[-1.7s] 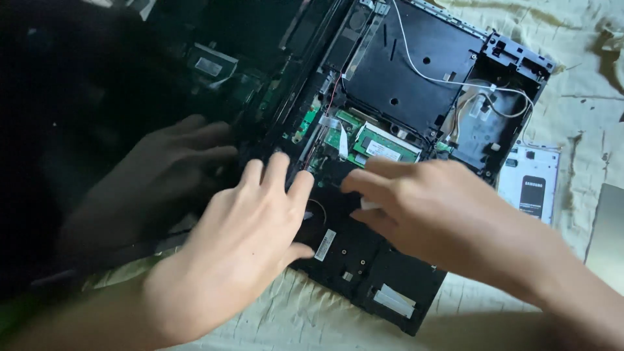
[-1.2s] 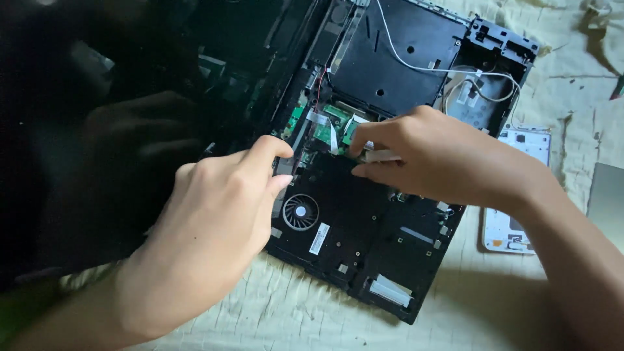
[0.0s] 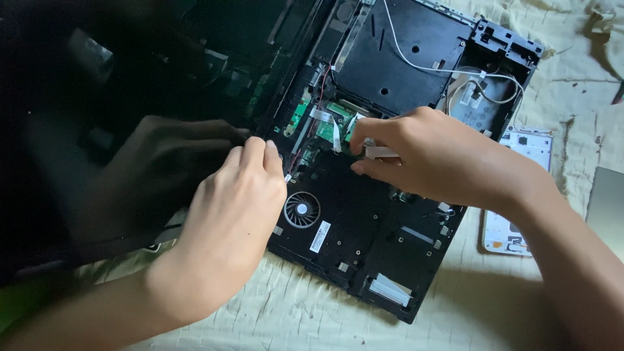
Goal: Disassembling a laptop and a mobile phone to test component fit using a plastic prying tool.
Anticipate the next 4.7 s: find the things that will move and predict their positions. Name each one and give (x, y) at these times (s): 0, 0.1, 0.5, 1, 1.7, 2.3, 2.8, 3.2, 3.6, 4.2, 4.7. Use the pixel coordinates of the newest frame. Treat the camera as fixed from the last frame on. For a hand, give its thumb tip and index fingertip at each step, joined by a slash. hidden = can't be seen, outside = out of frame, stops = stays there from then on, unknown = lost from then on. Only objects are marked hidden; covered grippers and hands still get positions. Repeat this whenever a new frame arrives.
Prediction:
small white-handled screwdriver: (381, 152) (382, 152) (378, 153) (378, 154) (374, 158) (356, 154) hidden hidden hidden hidden hidden
left hand: (252, 183)/(262, 151) (246, 186)/(259, 162) (255, 185)/(263, 172) (254, 187)/(266, 165) (251, 175)/(260, 156) (258, 198)/(261, 160) (253, 201)/(261, 170) (263, 208)/(262, 197) (267, 211)/(267, 163) (263, 214)/(264, 191) (259, 217)/(257, 208)
right hand: (364, 170)/(362, 158) (364, 170)/(362, 158) (365, 172)/(365, 159) (362, 172)/(364, 158) (362, 172)/(364, 158) (355, 158)/(341, 146) (327, 188)/(298, 164) (325, 179)/(303, 155) outside outside outside

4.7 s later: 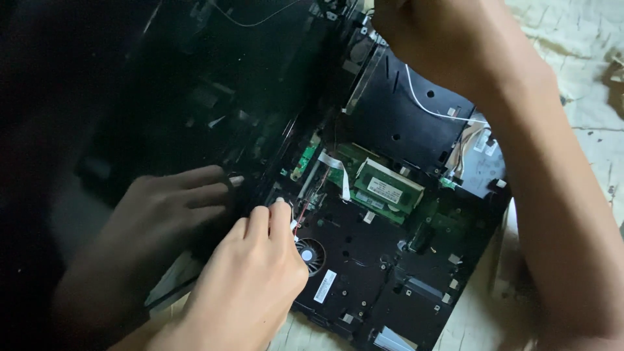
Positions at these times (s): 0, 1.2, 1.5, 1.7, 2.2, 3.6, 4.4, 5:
small white-handled screwdriver: hidden hidden hidden hidden hidden (403, 1) (408, 3) (412, 12)
left hand: (268, 259)/(267, 249) (275, 257)/(271, 257) (273, 257)/(270, 254) (273, 256)/(270, 253) (275, 249)/(270, 247) stops
right hand: outside/(395, 22) outside outside (394, 9)/outside outside outside (395, 6)/outside (393, 10)/outside

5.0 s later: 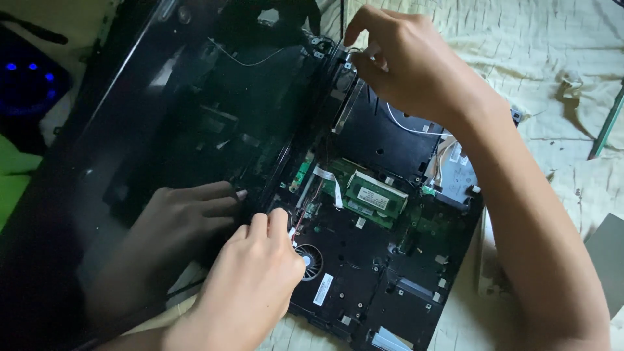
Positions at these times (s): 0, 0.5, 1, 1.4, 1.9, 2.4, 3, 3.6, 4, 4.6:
right hand: (359, 52)/(352, 37) (355, 42)/(356, 37) (359, 42)/(359, 42) (364, 42)/(351, 41) (355, 46)/(350, 32) (353, 44)/(351, 32) (356, 42)/(350, 29) (357, 45)/(347, 25) (353, 37)/(357, 35) (363, 57)/(343, 25)

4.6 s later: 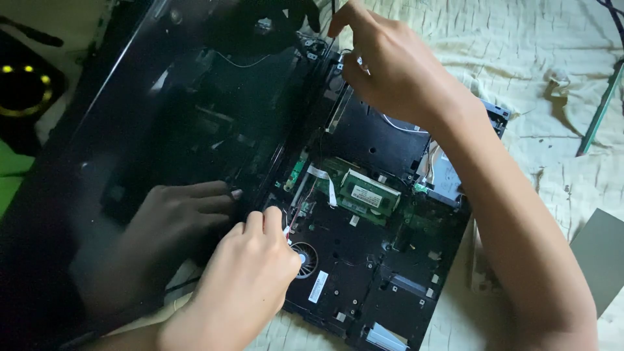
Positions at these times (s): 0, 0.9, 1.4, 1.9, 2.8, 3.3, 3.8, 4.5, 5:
small white-handled screwdriver: hidden hidden hidden hidden hidden hidden hidden (358, 89) (308, 178)
left hand: (271, 257)/(266, 258) (270, 256)/(265, 253) (269, 256)/(265, 256) (271, 258)/(266, 258) (268, 259)/(265, 258) (268, 262)/(265, 261) (268, 265)/(264, 264) (266, 260)/(263, 233) (274, 266)/(266, 234)
right hand: (357, 56)/(337, 24) (357, 56)/(337, 26) (358, 52)/(353, 45) (360, 44)/(358, 42) (350, 41)/(354, 35) (351, 47)/(354, 33) (366, 47)/(357, 23) (327, 110)/(325, 102) (287, 194)/(291, 185)

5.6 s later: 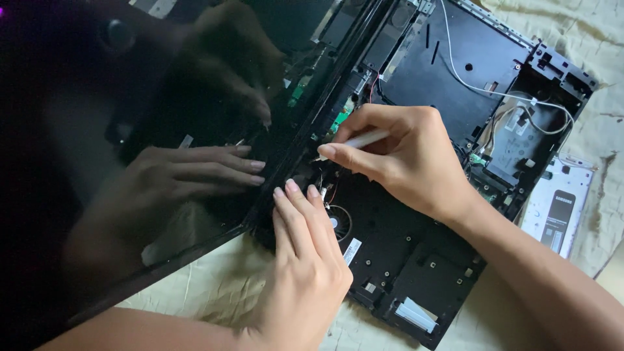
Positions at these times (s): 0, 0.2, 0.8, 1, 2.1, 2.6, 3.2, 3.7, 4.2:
left hand: (312, 240)/(313, 189) (313, 241)/(313, 189) (316, 241)/(312, 188) (312, 231)/(310, 198) (322, 234)/(316, 196) (318, 235)/(315, 196) (320, 240)/(320, 195) (321, 233)/(317, 200) (322, 229)/(315, 194)

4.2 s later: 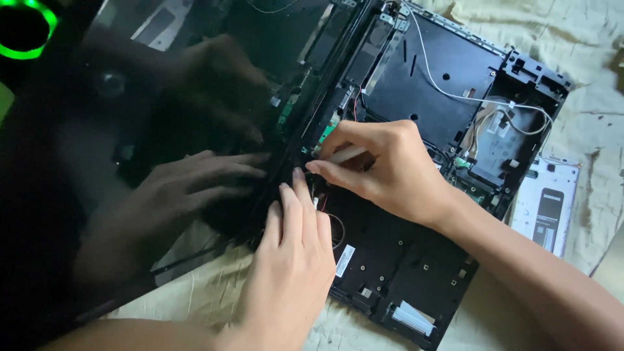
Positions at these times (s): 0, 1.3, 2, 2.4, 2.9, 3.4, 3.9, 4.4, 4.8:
left hand: (312, 238)/(304, 204) (312, 240)/(304, 208) (305, 238)/(306, 204) (302, 239)/(303, 203) (300, 242)/(301, 206) (298, 239)/(302, 207) (298, 239)/(297, 208) (295, 241)/(300, 205) (302, 241)/(303, 209)
right hand: (317, 168)/(327, 163) (316, 166)/(325, 162) (293, 169)/(317, 162) (290, 174)/(306, 162) (283, 172)/(307, 162) (283, 181)/(290, 163) (320, 186)/(298, 168) (289, 182)/(294, 168) (268, 173)/(301, 158)

